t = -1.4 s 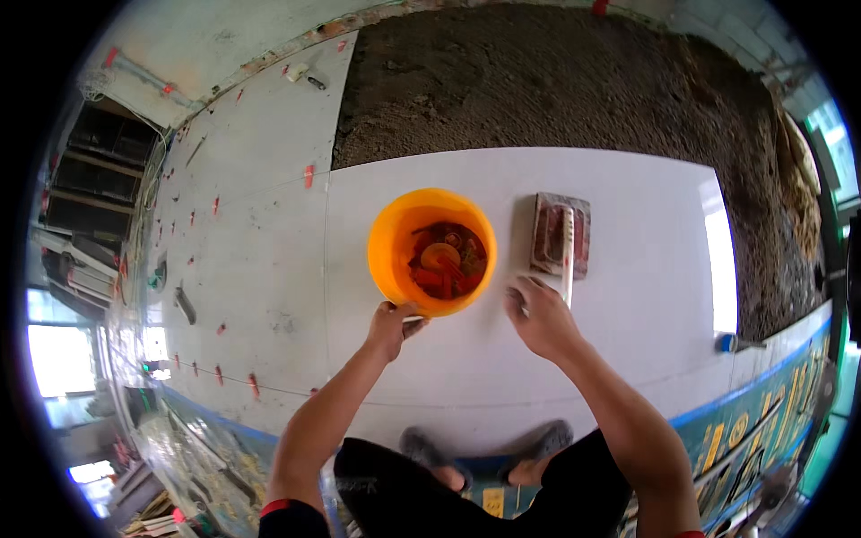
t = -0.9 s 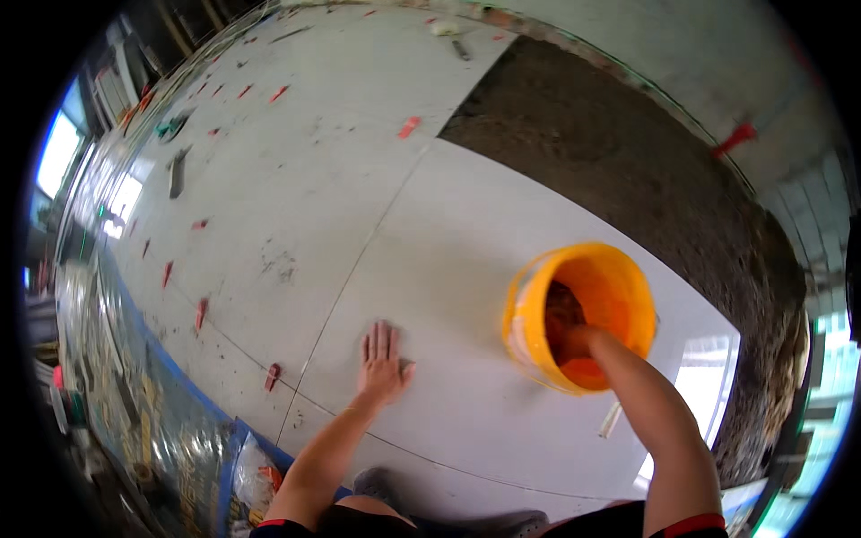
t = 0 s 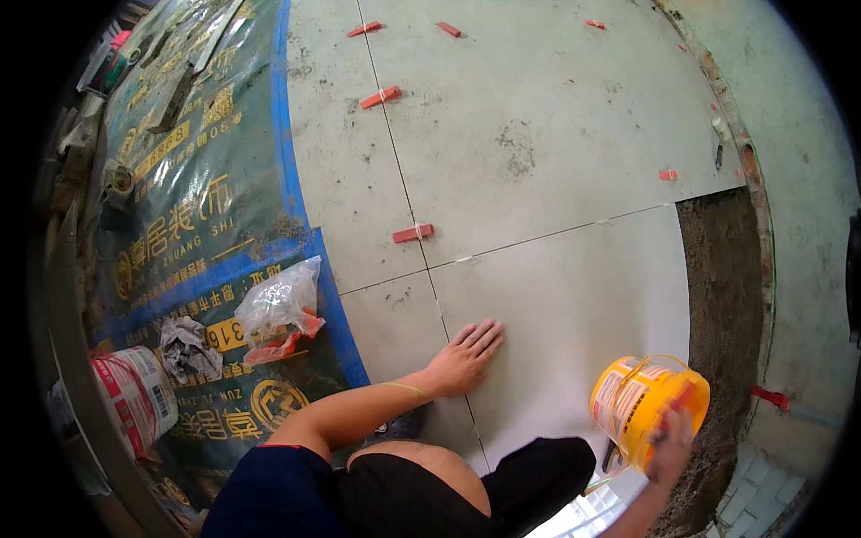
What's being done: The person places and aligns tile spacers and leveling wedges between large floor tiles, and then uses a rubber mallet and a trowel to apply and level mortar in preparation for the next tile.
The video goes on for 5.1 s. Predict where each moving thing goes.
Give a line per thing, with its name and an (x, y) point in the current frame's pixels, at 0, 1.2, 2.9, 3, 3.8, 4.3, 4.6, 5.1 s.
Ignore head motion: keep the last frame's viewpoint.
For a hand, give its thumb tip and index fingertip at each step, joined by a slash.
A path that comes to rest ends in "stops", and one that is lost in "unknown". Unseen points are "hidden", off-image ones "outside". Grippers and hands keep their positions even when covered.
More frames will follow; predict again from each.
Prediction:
red leveling wedge: (677, 408) (453, 304) (432, 312) stops
left hand: (486, 376)/(501, 336) (449, 393)/(464, 359) (433, 380)/(449, 360) (433, 381)/(449, 361) (417, 287)/(394, 275) (383, 253)/(365, 237) (379, 246)/(352, 244) (366, 260)/(336, 255)
right hand: (668, 415)/(671, 405) (476, 304)/(462, 295) (433, 315)/(459, 321) (433, 315)/(458, 321) (675, 431)/(668, 435) (639, 412)/(643, 408) (619, 414)/(622, 409) (633, 394)/(638, 375)

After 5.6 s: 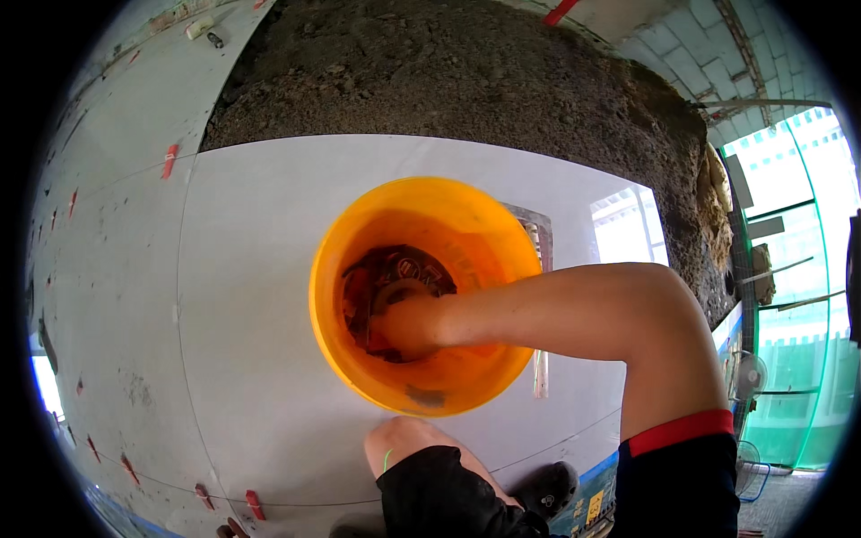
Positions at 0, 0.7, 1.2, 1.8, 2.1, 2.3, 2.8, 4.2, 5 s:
red leveling wedge: hidden hidden (388, 371) (278, 520) (275, 508) (268, 461) (230, 465) (218, 477) (212, 476)
red leveling wedge: hidden hidden (455, 372) (310, 498) (302, 495) (298, 493) (287, 488) stops
red leveling wedge: hidden hidden (415, 324) (283, 524) (277, 511) (289, 504) stops
left hand: (230, 518)/(229, 527) (238, 512)/(238, 518) (244, 514)/(246, 511) (259, 519)/(278, 487) (284, 511)/(284, 491) (302, 503)/(294, 493) (255, 495)/(243, 488) (227, 479)/(221, 471) (250, 479)/(222, 469)
right hand: (404, 353)/(390, 334) (430, 360)/(427, 346) (383, 330)/(391, 313) (280, 497)/(282, 490) (276, 498)/(284, 482) (272, 459)/(281, 446) (242, 463)/(243, 451) (247, 478)/(218, 464) (239, 472)/(227, 468)

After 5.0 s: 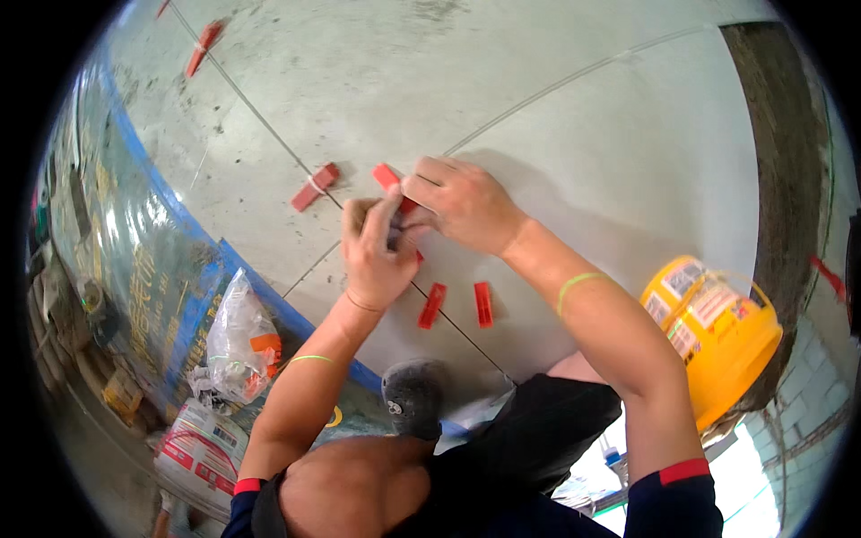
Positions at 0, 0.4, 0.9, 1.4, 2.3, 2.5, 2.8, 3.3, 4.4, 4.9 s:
red leveling wedge: (483, 304) (483, 304) (653, 124) (628, 58) (612, 39) (627, 47) stops
red leveling wedge: (432, 305) (432, 305) (432, 305) (432, 305) (432, 305) (432, 305) (417, 317) (711, 107) (699, 25) (709, 22)
left hand: (406, 226)/(399, 186) (392, 224)/(366, 183) (521, 105)/(504, 22) (545, 86)/(543, 2) (569, 84)/(561, 5) (567, 72)/outside (569, 62)/(566, 1) (580, 70)/(571, 3) (570, 85)/(565, 10) (560, 65)/(562, 1)
right hand: (417, 212)/(411, 193) (455, 283)/(484, 243) (635, 136)/(628, 137) (631, 78)/(632, 89) (616, 56)/(607, 96) (576, 95)/(571, 125) (421, 335)/(409, 319) (713, 118)/(709, 121) (698, 30)/(703, 44) (642, 36)/(668, 28)

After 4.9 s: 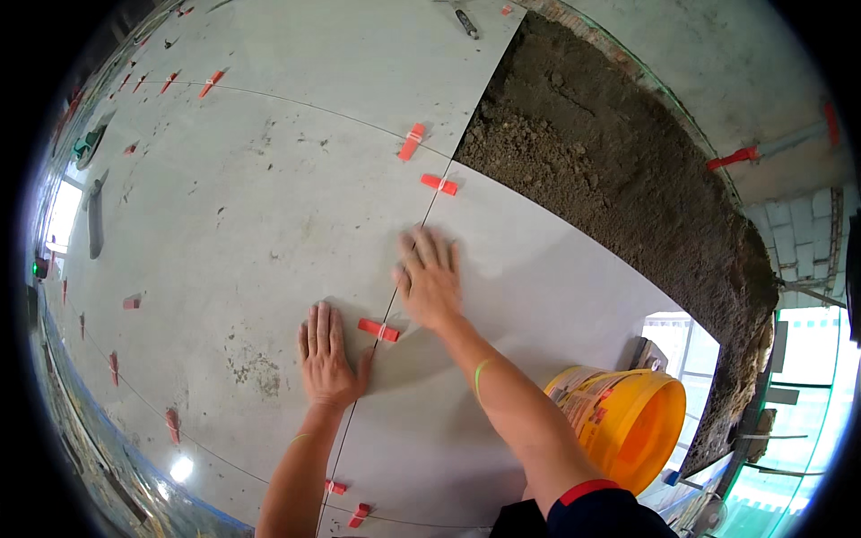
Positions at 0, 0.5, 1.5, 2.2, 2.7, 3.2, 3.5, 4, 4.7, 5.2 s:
red leveling wedge: hidden hidden hidden hidden hidden hidden hidden hidden outside (491, 515)
left hand: (366, 351)/(332, 308) (373, 348)/(337, 305) (368, 360)/(338, 315) (374, 358)/(343, 314) (374, 359)/(344, 316) (362, 353)/(338, 313) (355, 338)/(330, 298) (349, 334)/(324, 303) (432, 427)/(382, 378) (429, 429)/(370, 381)
right hand: (405, 260)/(419, 225) (436, 357)/(452, 320) (439, 218)/(488, 194) (407, 252)/(426, 214) (477, 188)/(466, 160) (444, 368)/(451, 340) (649, 423)/(638, 418) (572, 412)/(565, 395) outside/(540, 527) (484, 505)/(494, 498)

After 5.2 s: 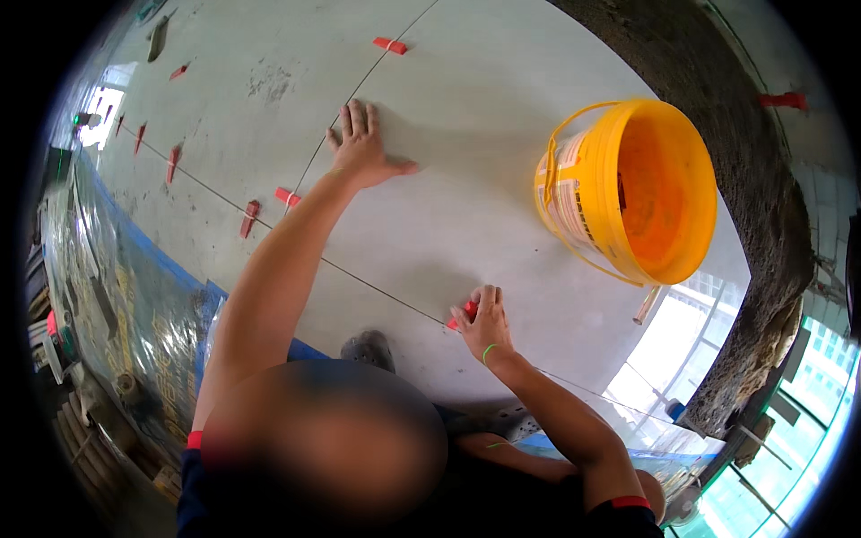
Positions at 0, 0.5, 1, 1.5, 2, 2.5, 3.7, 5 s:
red leveling wedge: (463, 315) (457, 321) (452, 328) (450, 333) (443, 340) (455, 332) stops
left hand: (414, 170)/(367, 106) (426, 257)/(411, 176) (434, 319)/(439, 252) (437, 317)/(443, 254) (431, 321)/(438, 258) (556, 148)/(579, 115) (528, 190)/(518, 173) (541, 220)/(529, 185)
right hand: (459, 307)/(473, 301) (457, 330)/(484, 308) (444, 349)/(468, 331) (465, 339)/(459, 348) (450, 342)/(457, 345) (561, 368)/(569, 370) (565, 316)/(570, 315) (567, 313)/(573, 312)

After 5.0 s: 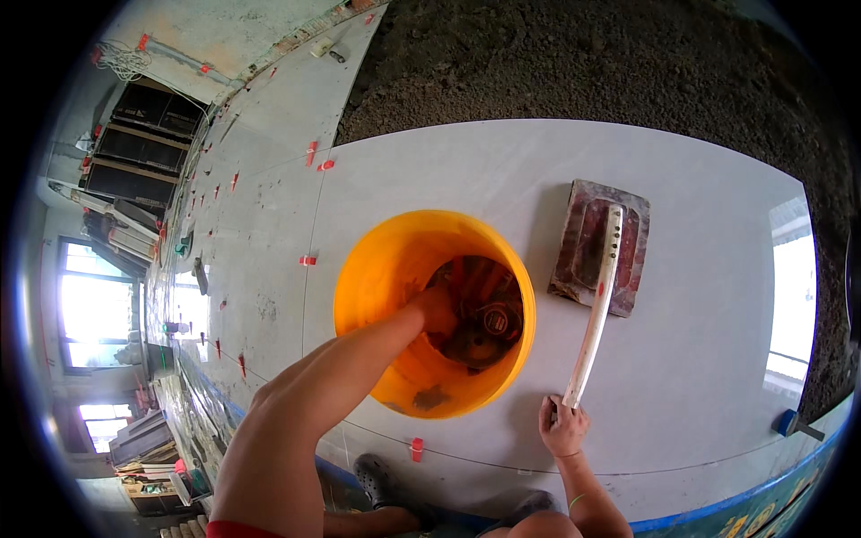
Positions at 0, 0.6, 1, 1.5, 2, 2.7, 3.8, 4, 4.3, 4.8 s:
red leveling wedge: hidden hidden hidden (383, 326) (533, 481) (524, 449) (515, 468) stops
red leveling wedge: hidden hidden hidden (378, 320) (524, 473) (503, 401) (511, 387) stops
red leveling wedge: hidden hidden hidden (371, 333) (517, 478) (503, 407) stops
red leveling wedge: hidden hidden hidden hidden hidden hidden hidden hidden (519, 435) (590, 433)
left hand: (459, 333)/(452, 302) (455, 343)/(447, 337) (443, 324)/(441, 319) (397, 273)/(404, 298) (523, 488)/(527, 455) (503, 411)/(506, 385) (506, 467)/(500, 456) (514, 455)/(509, 451) (503, 450)/(508, 429) (582, 436)/(587, 424)
right hand: (547, 402)/(551, 399) (547, 400)/(552, 398) (547, 396)/(552, 396) (544, 392)/(549, 391) (542, 478)/(536, 456) (520, 440)/(538, 440) (613, 507)/(641, 506) stops

